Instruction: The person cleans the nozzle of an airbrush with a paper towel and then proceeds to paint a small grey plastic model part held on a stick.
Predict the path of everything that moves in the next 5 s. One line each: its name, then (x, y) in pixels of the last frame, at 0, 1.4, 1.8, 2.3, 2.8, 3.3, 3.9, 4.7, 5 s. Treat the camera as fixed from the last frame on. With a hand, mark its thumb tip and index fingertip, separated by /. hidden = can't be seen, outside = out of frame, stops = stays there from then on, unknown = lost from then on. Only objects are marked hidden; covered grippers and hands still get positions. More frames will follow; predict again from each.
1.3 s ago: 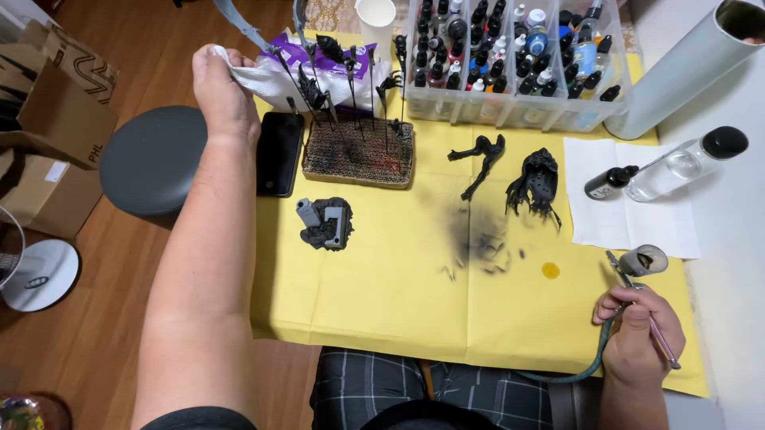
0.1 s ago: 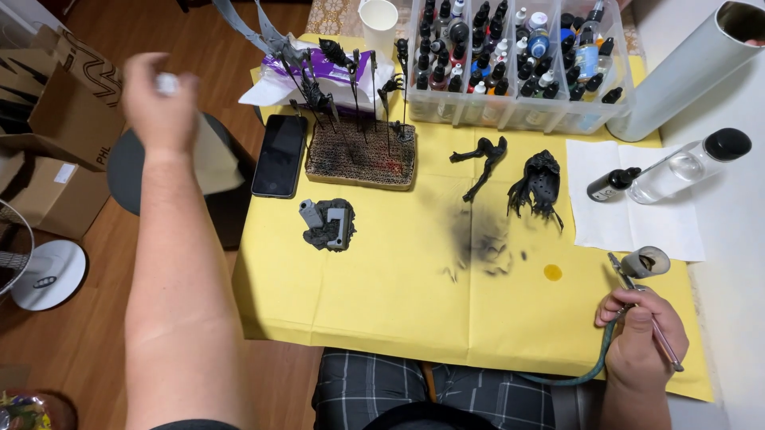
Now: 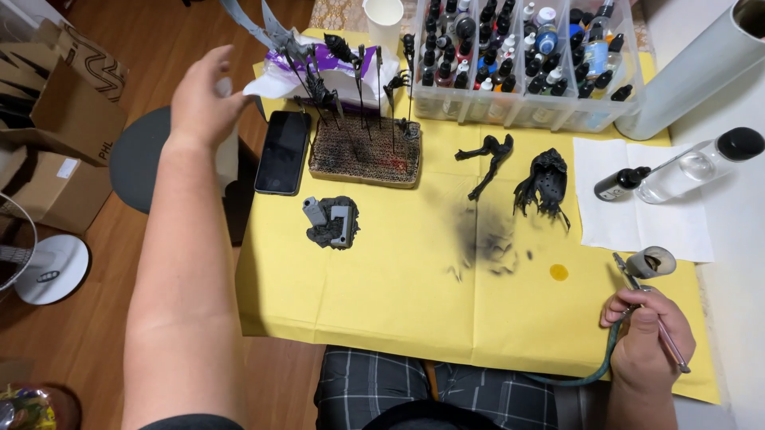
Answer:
white paper towel sheet: (227, 149) (283, 272) (472, 303) (458, 301) (497, 306) (469, 303) (508, 268) (538, 256) (528, 262)
left hand: (249, 96)/(229, 48) (244, 272)/(229, 253) (432, 285)/(437, 270) (433, 267)/(406, 226) (471, 329)/(473, 304) (452, 291)/(458, 280) (489, 266)/(495, 253) (543, 295)/(546, 287) (508, 253)/(526, 230)
right hand: (643, 307)/(624, 295) (647, 313)/(625, 299) (659, 308)/(632, 303) (659, 308)/(630, 302) (660, 314)/(630, 306) (655, 311)/(627, 304) (641, 306)/(627, 304) stops

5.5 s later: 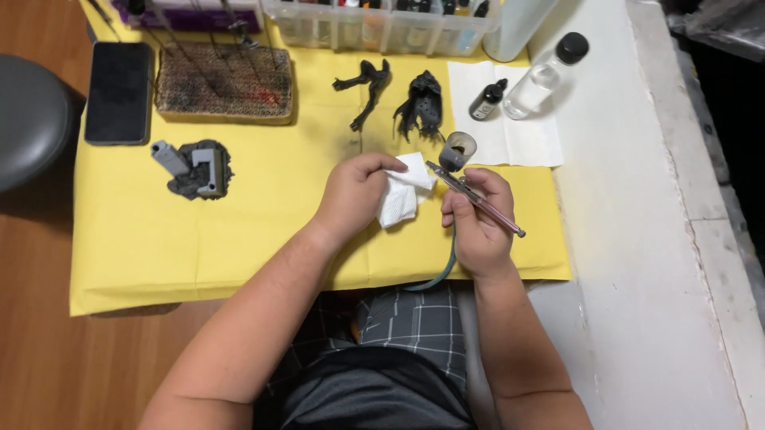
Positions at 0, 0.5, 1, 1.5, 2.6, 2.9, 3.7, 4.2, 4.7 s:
silver and pink airbrush with paint cup: (470, 195) (439, 192) stops
left hand: (379, 180)/(406, 167) (388, 171)/(390, 143) stops
right hand: (461, 193)/(468, 173) (430, 191)/(431, 172) (425, 190)/(427, 176) (424, 190)/(427, 177) stops

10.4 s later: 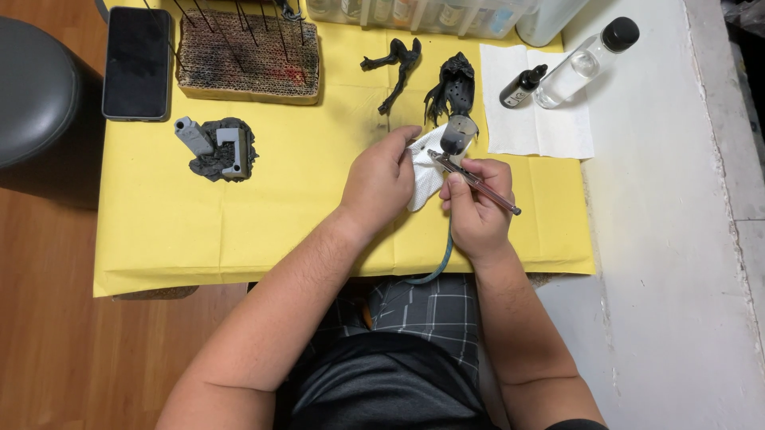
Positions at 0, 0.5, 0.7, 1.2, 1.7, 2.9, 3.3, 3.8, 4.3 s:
silver and pink airbrush with paint cup: (471, 179) (472, 179) (472, 179) (477, 179) (476, 179) (481, 179) (478, 180) (494, 195) (506, 222)
white paper towel sheet: (427, 168) (426, 168) (426, 168) (425, 165) (425, 166) (423, 163) (422, 164) (419, 151) (419, 155)
left hand: (405, 152)/(419, 128) (405, 151)/(418, 128) (404, 151)/(417, 128) (402, 149)/(415, 126) (403, 150)/(415, 126) (401, 147)/(414, 123) (400, 147)/(414, 124) (392, 142)/(403, 118) (403, 137)/(408, 123)
right hand: (456, 176)/(462, 168) (456, 176)/(463, 167) (458, 175)/(465, 165) (464, 174)/(469, 164) (462, 175)/(469, 166) (468, 175)/(472, 164) (467, 175)/(472, 167) (480, 190)/(482, 181) (494, 213)/(484, 209)

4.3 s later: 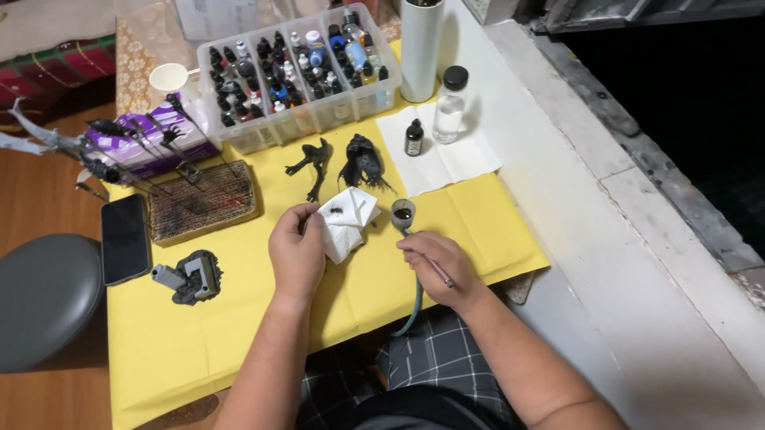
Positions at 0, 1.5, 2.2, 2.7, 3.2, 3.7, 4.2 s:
silver and pink airbrush with paint cup: (422, 252) (428, 220) (408, 173) (417, 179) stops
white paper towel sheet: (347, 222) (429, 159) stops
left hand: (315, 217)/(318, 205) (297, 255)/(306, 253) (359, 311)/(353, 302) (394, 308)/(395, 284) (393, 303)/(393, 285) (355, 300)/(365, 287) (127, 242)/(136, 234)
right hand: (410, 248)/(399, 249) (412, 222)/(412, 218) (393, 172)/(390, 171) (403, 179)/(402, 173) (404, 181)/(408, 168) stops

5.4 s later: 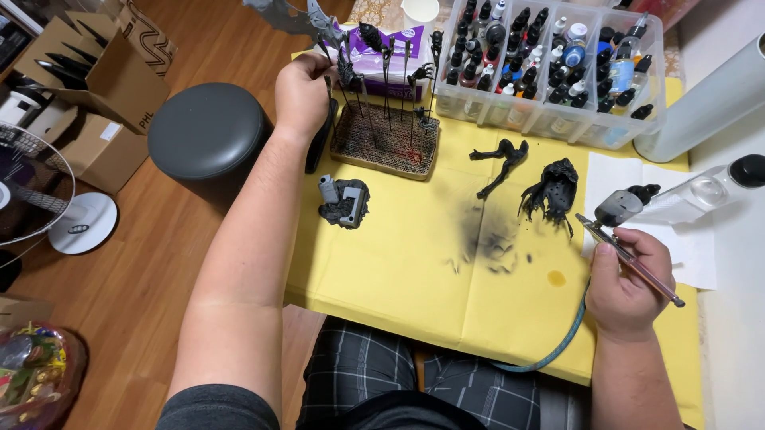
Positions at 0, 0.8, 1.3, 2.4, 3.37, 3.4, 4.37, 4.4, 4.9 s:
silver and pink airbrush with paint cup: (623, 253) (621, 252) (623, 252) (692, 307) (631, 301) (630, 301) (550, 299) (549, 298) (526, 294)
grey wing-shaped model part on a stick: (275, 14) (287, 23) (273, 10) (523, 224) (509, 254) (509, 252) (496, 256) (496, 256) (488, 254)
left hand: (332, 71)/(338, 71) (336, 91)/(344, 90) (305, 64)/(308, 67) (425, 255)/(434, 251) (453, 252)/(450, 249) (456, 253)/(452, 248) (450, 252)/(449, 253) stops
right hand: (609, 245)/(623, 234) (609, 244)/(622, 233) (608, 243)/(621, 231) (677, 296)/(691, 287) (617, 288)/(629, 277) (616, 289)/(628, 278) (537, 287)/(540, 273) (535, 286)/(538, 272) (517, 282)/(520, 272)

